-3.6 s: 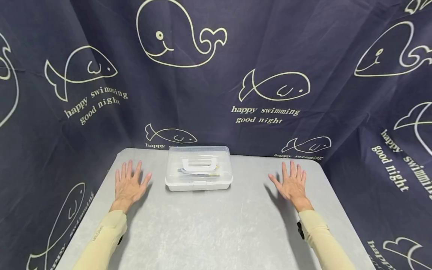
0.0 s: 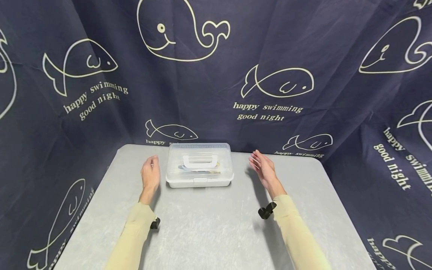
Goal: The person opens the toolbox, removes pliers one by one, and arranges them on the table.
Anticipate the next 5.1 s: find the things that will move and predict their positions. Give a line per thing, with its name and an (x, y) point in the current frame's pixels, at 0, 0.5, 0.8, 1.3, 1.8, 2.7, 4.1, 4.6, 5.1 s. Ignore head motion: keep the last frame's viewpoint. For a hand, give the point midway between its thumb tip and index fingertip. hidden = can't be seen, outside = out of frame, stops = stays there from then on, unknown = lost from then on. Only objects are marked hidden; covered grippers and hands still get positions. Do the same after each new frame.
clear plastic toolbox with white handle: (200, 165) (200, 165) (200, 165) (200, 165) (200, 165) (200, 165) (203, 172) (204, 174) (207, 178)
left hand: (158, 156) (164, 154) (166, 155) (168, 156) (171, 157) (172, 157) (175, 162) (175, 165) (178, 168)
right hand: (259, 152) (250, 152) (244, 152) (237, 155) (235, 157) (233, 158) (238, 165) (239, 169) (242, 173)

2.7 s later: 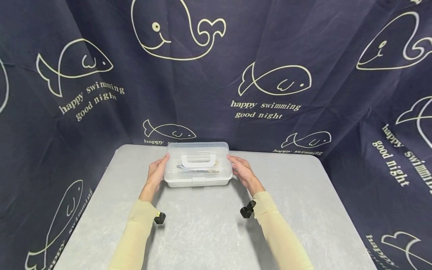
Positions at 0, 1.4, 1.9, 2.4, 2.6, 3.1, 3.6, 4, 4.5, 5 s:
clear plastic toolbox with white handle: (198, 164) (202, 171) (202, 174) (205, 177) (206, 179) (209, 183) (212, 187) (214, 188) (215, 192) (217, 196)
left hand: (170, 157) (173, 162) (173, 165) (176, 168) (177, 170) (179, 173) (181, 178) (183, 180) (185, 182) (186, 186)
right hand: (232, 157) (236, 163) (237, 168) (241, 172) (243, 174) (246, 179) (250, 183) (252, 184) (255, 187) (257, 190)

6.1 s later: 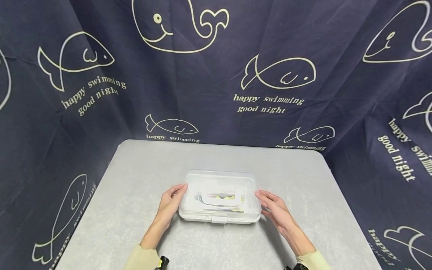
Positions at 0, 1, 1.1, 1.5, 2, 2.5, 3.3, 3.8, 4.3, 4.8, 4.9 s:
left hand: (188, 186) (189, 187) (189, 188) (188, 187) (188, 183) (188, 178) stops
right hand: (262, 193) (263, 192) (264, 193) (267, 196) (267, 200) (266, 206) (256, 214) (253, 217) (254, 220) (248, 223) (245, 224)

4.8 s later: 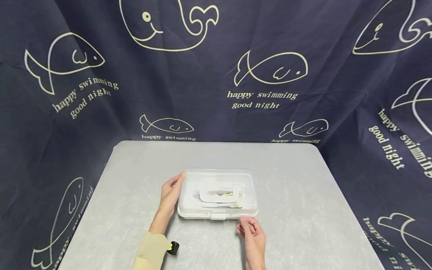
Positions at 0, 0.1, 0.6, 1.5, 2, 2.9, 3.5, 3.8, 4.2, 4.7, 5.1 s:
right hand: (246, 219) (243, 220) (237, 219) (227, 218) stops

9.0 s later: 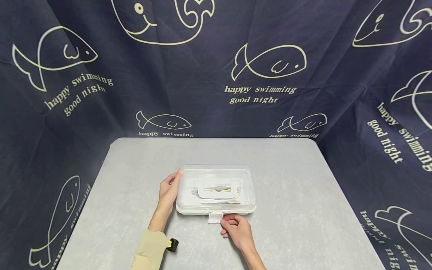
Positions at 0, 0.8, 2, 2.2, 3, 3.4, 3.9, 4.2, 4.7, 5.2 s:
right hand: (225, 221) (225, 220) (237, 218) (241, 218) (257, 212) (261, 209) (260, 206) stops

